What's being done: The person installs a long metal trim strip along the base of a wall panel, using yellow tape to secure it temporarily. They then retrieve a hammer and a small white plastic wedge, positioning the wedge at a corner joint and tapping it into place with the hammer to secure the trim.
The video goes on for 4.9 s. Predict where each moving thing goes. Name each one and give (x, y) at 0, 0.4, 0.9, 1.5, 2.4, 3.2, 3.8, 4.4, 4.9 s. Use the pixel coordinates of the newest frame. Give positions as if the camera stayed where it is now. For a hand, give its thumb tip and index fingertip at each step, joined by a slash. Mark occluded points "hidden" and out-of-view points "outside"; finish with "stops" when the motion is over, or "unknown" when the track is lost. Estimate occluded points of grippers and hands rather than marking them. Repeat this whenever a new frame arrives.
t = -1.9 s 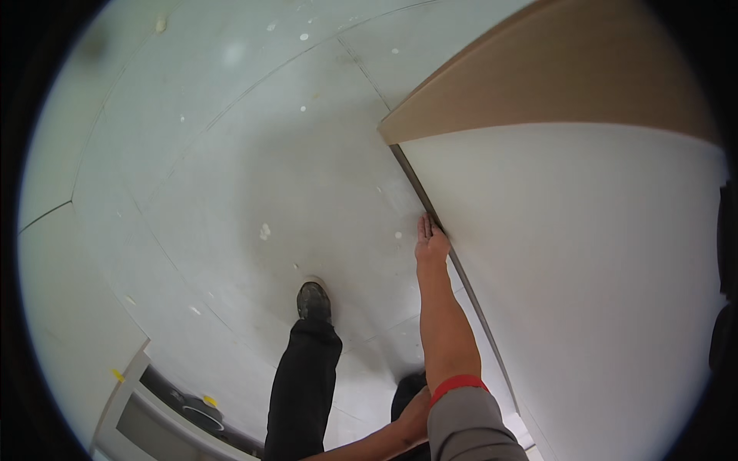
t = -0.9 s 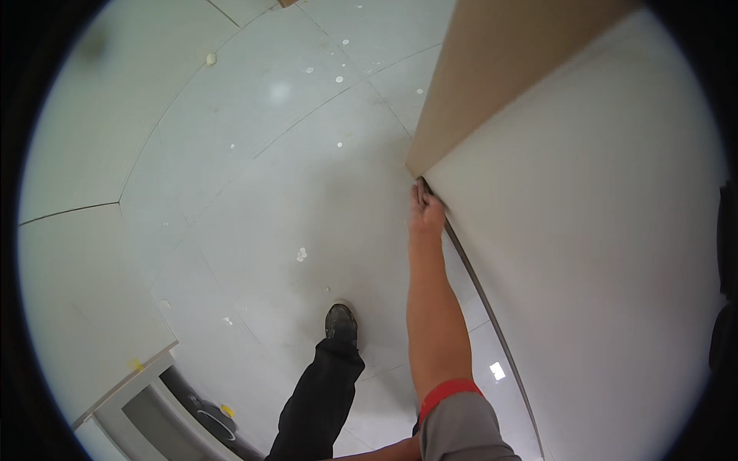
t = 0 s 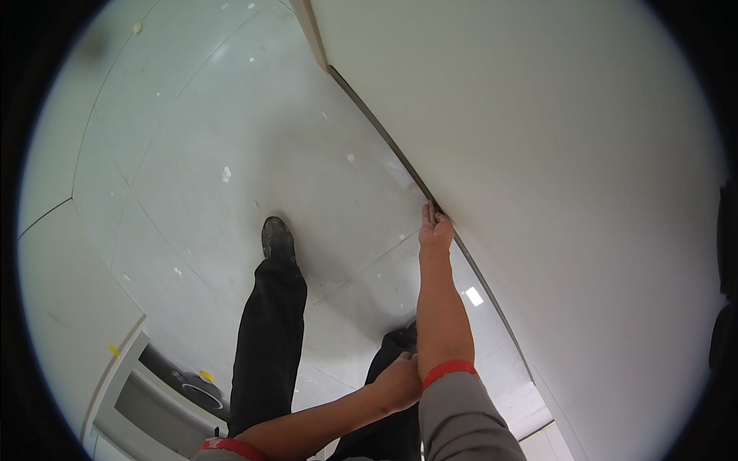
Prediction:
left hand: (427, 386)/(431, 376) (419, 385)/(424, 373) (363, 382)/(369, 365) (276, 434)/(264, 406) (559, 456)/(564, 447) (564, 446)/(565, 434) (551, 428)/(554, 419) (568, 451)/(570, 447) (569, 452)/(571, 446)
right hand: (436, 217)/(440, 204) (461, 250)/(463, 239) (459, 380)/(456, 368) outside outside outside outside outside outside

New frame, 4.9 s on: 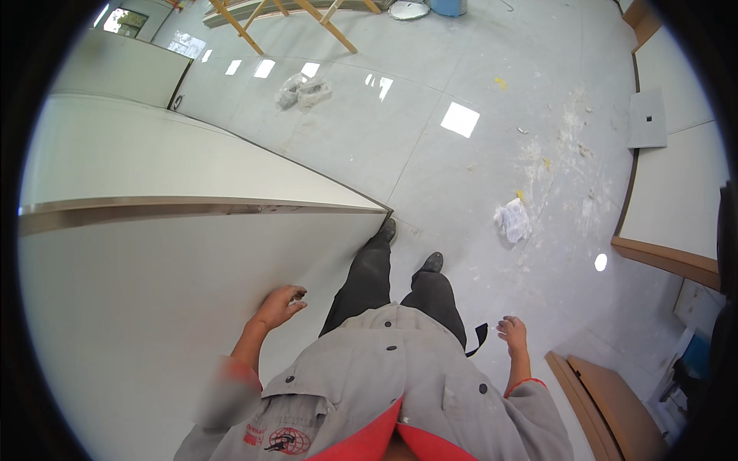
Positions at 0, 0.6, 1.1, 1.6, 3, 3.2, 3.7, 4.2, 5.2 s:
yellow tape roll: hidden outside outside outside outside outside outside outside (373, 102)
left hand: (304, 305)/(304, 293) (330, 298)/(328, 302) (360, 226)/(356, 236) (333, 45)/(329, 54) outside outside outside outside (390, 97)/(390, 110)
right hand: (504, 322)/(502, 318) (512, 185)/(510, 183) (529, 121)/(528, 128) outside outside outside outside outside (380, 98)/(371, 112)

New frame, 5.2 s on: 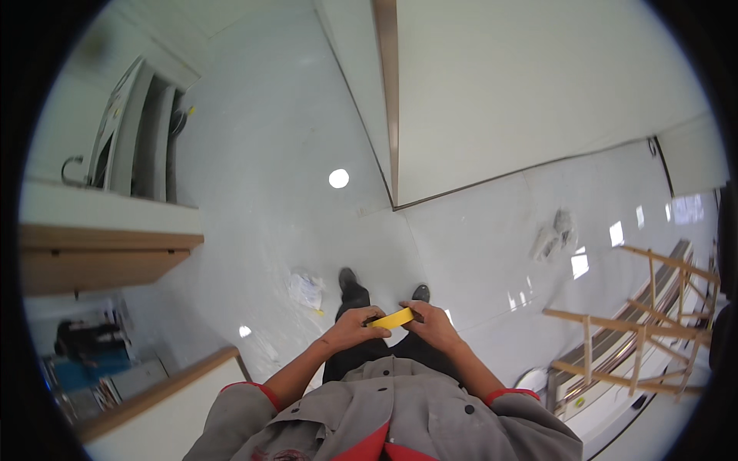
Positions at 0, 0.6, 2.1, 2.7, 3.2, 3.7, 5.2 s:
yellow tape roll: (392, 319) (356, 244) (349, 206) stops
left hand: (387, 336)/(384, 323) (354, 246)/(352, 244) (393, 210)/(395, 205) (394, 212)/(392, 206) (393, 212)/(392, 206) (392, 208)/(393, 205) (392, 206)/(392, 205)
right hand: (405, 323)/(403, 305) (363, 254)/(364, 247) (393, 214)/(396, 215) stops

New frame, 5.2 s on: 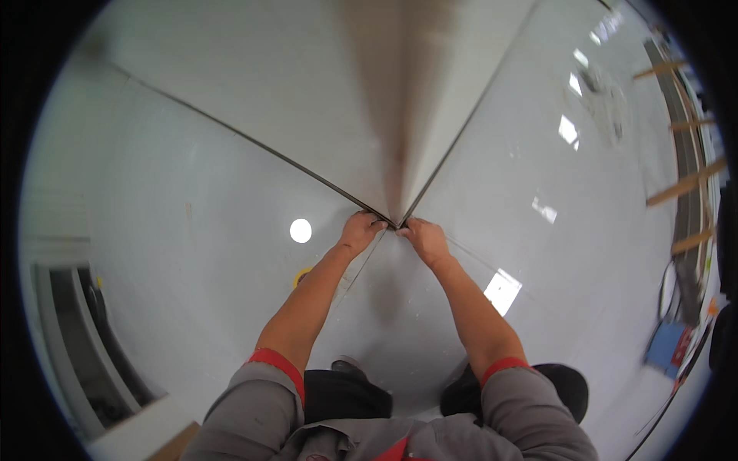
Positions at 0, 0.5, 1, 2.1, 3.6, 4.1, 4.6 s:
left hand: (385, 225)/(383, 222) (396, 220)/(389, 223) (396, 221)/(395, 222) (394, 223)/(393, 221) (343, 299)/(335, 288) (337, 309)/(328, 299) (294, 301)/(275, 282)
right hand: (400, 233)/(409, 229) (412, 232)/(420, 225) (414, 232)/(423, 222) (416, 233)/(421, 223) (412, 274)/(412, 264) (330, 299)/(329, 284) (327, 294)/(322, 277)

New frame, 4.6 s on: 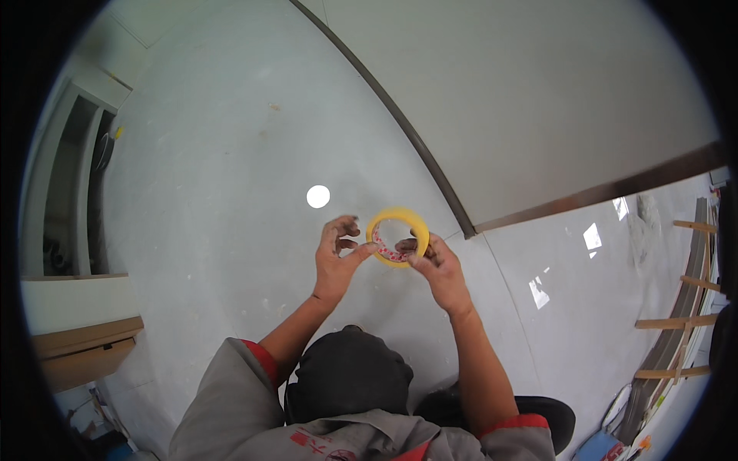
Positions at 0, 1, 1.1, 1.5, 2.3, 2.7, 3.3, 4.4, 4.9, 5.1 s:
yellow tape roll: (398, 237) (407, 238) (405, 233) (399, 220) (412, 231) (383, 255) (373, 263) (377, 268) (407, 233) (421, 258)
left hand: (373, 246)/(360, 220) (406, 271)/(404, 225) (405, 271)/(402, 220) (399, 262)/(399, 220) (401, 260)/(407, 222) (379, 227)/(393, 217) (386, 230)/(400, 218) (396, 222)/(402, 214) (418, 244)/(406, 220) (422, 263)/(417, 242)
right hand: (414, 255)/(410, 239) (427, 247)/(431, 219) (426, 250)/(429, 224) (418, 254)/(427, 229) (430, 250)/(439, 233) (406, 272)/(408, 254) (392, 284)/(400, 271) (406, 265)/(409, 258) (446, 237)/(452, 234) (468, 238)/(471, 238)

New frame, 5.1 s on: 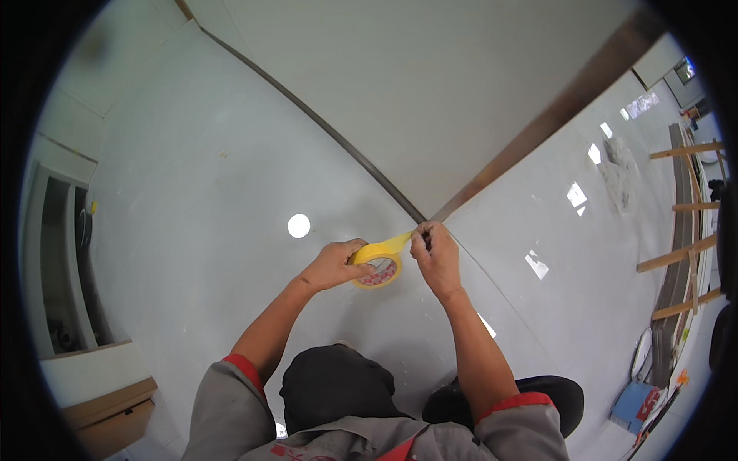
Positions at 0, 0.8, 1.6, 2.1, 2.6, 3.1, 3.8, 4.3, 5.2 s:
yellow tape roll: (376, 265) (388, 252) (381, 238) (380, 233) (384, 228) (386, 224) stops
left hand: (376, 270)/(370, 251) (399, 272)/(390, 262) (398, 254)/(385, 251) (397, 250)/(384, 245) (401, 245)/(389, 240) (403, 240)/(393, 237) (404, 239)/(393, 232) (409, 230)/(397, 225) (411, 227)/(400, 225)
right hand: (417, 235)/(421, 234) (429, 252)/(436, 243) (451, 227)/(454, 227) (456, 214)/(462, 216) (455, 214)/(455, 213) (446, 235)/(445, 232) (426, 249)/(439, 246) (422, 244)/(441, 237) (420, 229)/(442, 230)

